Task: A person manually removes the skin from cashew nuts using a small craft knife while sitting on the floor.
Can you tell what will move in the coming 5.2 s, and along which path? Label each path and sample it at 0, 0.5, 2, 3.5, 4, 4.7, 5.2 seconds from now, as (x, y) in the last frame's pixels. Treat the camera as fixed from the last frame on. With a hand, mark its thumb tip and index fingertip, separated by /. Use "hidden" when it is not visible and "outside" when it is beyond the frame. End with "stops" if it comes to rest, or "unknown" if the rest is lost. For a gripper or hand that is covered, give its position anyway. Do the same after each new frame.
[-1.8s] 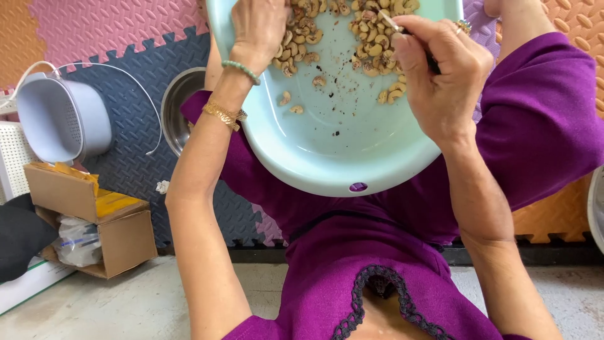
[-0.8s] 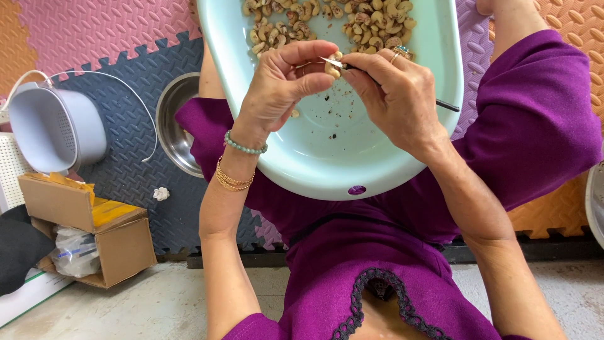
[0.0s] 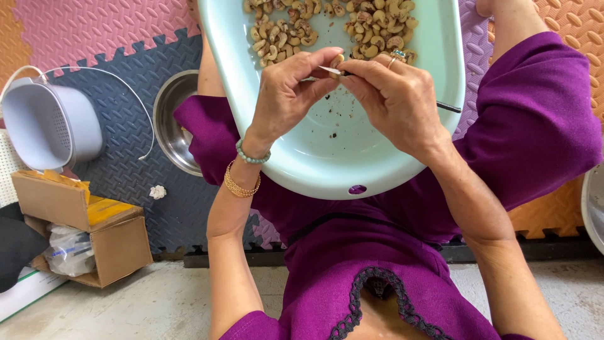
cashew nut: (335, 66) (327, 71) (318, 72) stops
left hand: (340, 85)/(339, 49) (329, 91)/(329, 58) (326, 93)/(318, 60) (317, 93)/(318, 61) (325, 95)/(321, 64) (326, 86)/(318, 62) (326, 88)/(319, 62)
right hand: (345, 79)/(343, 62) (348, 87)/(346, 75) (348, 78)/(346, 66) (343, 82)/(341, 69) (353, 63)/(354, 53) (351, 63)/(350, 54) (343, 74)/(344, 65)

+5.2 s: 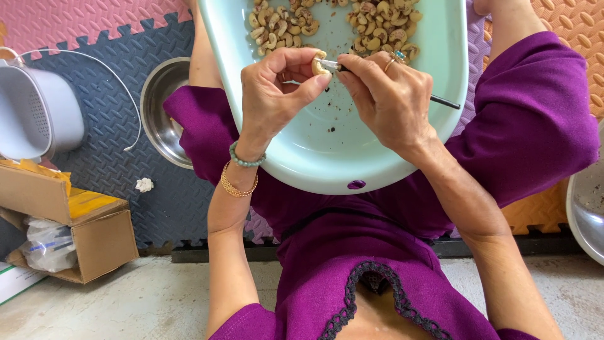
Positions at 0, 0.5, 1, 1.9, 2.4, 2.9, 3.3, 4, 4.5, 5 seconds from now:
black-handled craft knife: (341, 67) (354, 56) (341, 69) (347, 58) (347, 54) (350, 53) (341, 64) (366, 69) (359, 76) (339, 85)
cashew nut: (319, 65) (311, 72) (320, 68) (116, 94) hidden hidden hidden hidden hidden hidden
cashew nut: hidden hidden hidden hidden hidden hidden (303, 57) (334, 59) (326, 57) (314, 64)
left hand: (325, 81)/(319, 54) (298, 75)/(316, 64) (327, 89)/(319, 59) (131, 97)/(114, 90) (205, 58)/(211, 50) (255, 55)/(257, 48) (306, 69)/(307, 47) (332, 83)/(333, 45) (328, 79)/(328, 42) (317, 88)/(312, 48)
right hand: (343, 68)/(344, 58) (354, 59)/(357, 45) (342, 71)/(343, 60) (347, 60)/(349, 48) (349, 58)/(350, 44) (349, 57)/(352, 41) (340, 74)/(340, 53) (340, 73)/(346, 67) (335, 80)/(337, 60) (336, 91)/(330, 79)

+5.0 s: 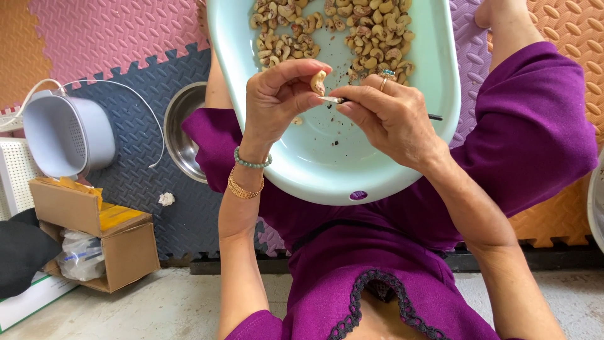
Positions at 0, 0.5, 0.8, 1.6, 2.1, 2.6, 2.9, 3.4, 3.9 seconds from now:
left hand: (322, 104)/(316, 67) (324, 107)/(318, 74) (325, 113)/(321, 82) (324, 112)/(318, 78) (324, 109)/(319, 76) (327, 105)/(322, 67) (324, 103)/(323, 68) (326, 105)/(323, 69) (326, 106)/(323, 72)
right hand: (340, 106)/(334, 95) (342, 108)/(337, 97) (339, 109)/(337, 98) (342, 108)/(340, 96) (341, 95)/(341, 87) (341, 95)/(340, 83) (342, 87)/(343, 74) (343, 99)/(340, 87) (340, 92)/(340, 81)

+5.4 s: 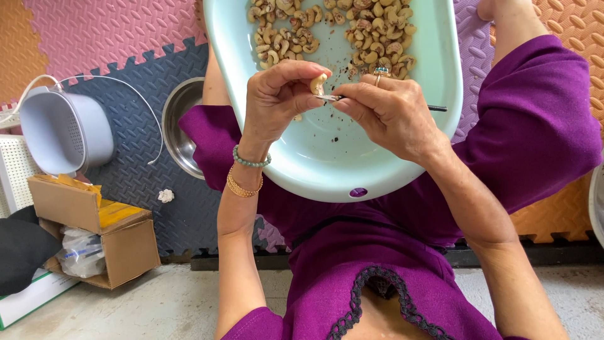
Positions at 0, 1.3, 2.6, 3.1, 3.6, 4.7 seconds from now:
black-handled craft knife: (339, 98) (340, 83) (340, 84) (343, 84) (360, 82) (358, 78)
cashew nut: (318, 84) (319, 76) (319, 76) (317, 71) (326, 75) (322, 76)
left hand: (322, 106)/(316, 73) (322, 99)/(319, 63) (319, 99)/(315, 63) (319, 96)/(310, 59) (325, 89)/(316, 65) (323, 99)/(322, 60)
right hand: (338, 104)/(338, 95) (339, 80)/(341, 69) (339, 83)/(342, 72) (342, 89)/(341, 76) (328, 97)/(340, 71) (347, 87)/(342, 70)

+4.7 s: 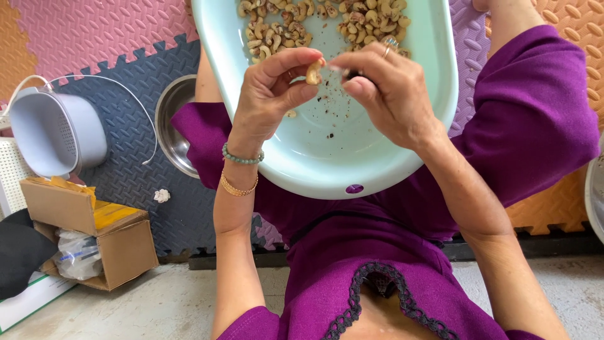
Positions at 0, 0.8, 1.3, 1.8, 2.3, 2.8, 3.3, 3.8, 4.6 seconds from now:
black-handled craft knife: (350, 73) (334, 79) (343, 68) (332, 77) (344, 62) (336, 69) (332, 67) (332, 68) (340, 63)
cashew nut: (313, 72) (309, 75) (306, 71) (310, 73) (309, 66) (309, 64) (308, 66) (305, 67) (169, 83)
left hand: (316, 95)/(313, 55) (312, 100)/(308, 59) (313, 97)/(301, 54) (320, 95)/(300, 54) (305, 78)/(306, 53) (305, 77)/(302, 61) (304, 76)/(300, 62) (306, 80)/(295, 68) (170, 86)/(162, 87)
right hand: (340, 83)/(334, 65) (330, 82)/(332, 71) (337, 71)/(340, 54) (331, 79)/(332, 68) (340, 65)/(343, 49) (333, 72)/(335, 59) (333, 65)/(334, 52) (331, 69)/(332, 58) (339, 64)/(340, 54)

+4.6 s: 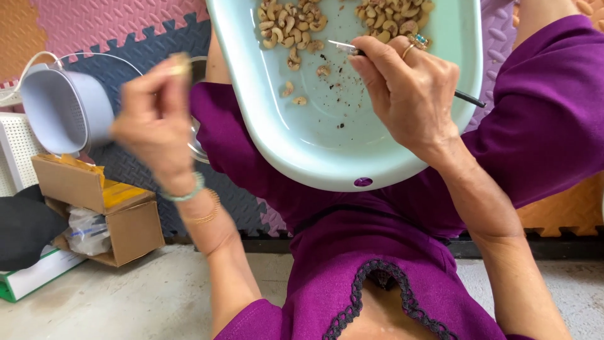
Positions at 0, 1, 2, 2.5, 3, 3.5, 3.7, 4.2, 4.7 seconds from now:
black-handled craft knife: (358, 50) (357, 50) (370, 55) (379, 61) (379, 61) (379, 62) (381, 63) (383, 64) (355, 73)
cashew nut: hidden hidden (333, 46) (340, 54) (343, 61) (342, 64) (343, 64) (342, 63) (336, 56)
left hand: (180, 69)/(172, 70) (270, 42)/(273, 32) (322, 56)/(329, 22) (334, 75)/(332, 50) (337, 85)/(340, 41) (338, 86)/(338, 48) (337, 86)/(338, 46) (346, 86)/(346, 48) (339, 84)/(336, 40)
right hand: (356, 51)/(359, 40) (355, 52)/(359, 42) (360, 65)/(360, 40) (352, 69)/(360, 45) (351, 64)/(359, 43) (352, 69)/(357, 46) (351, 70)/(358, 46) (351, 68)/(357, 48) (351, 82)/(355, 67)

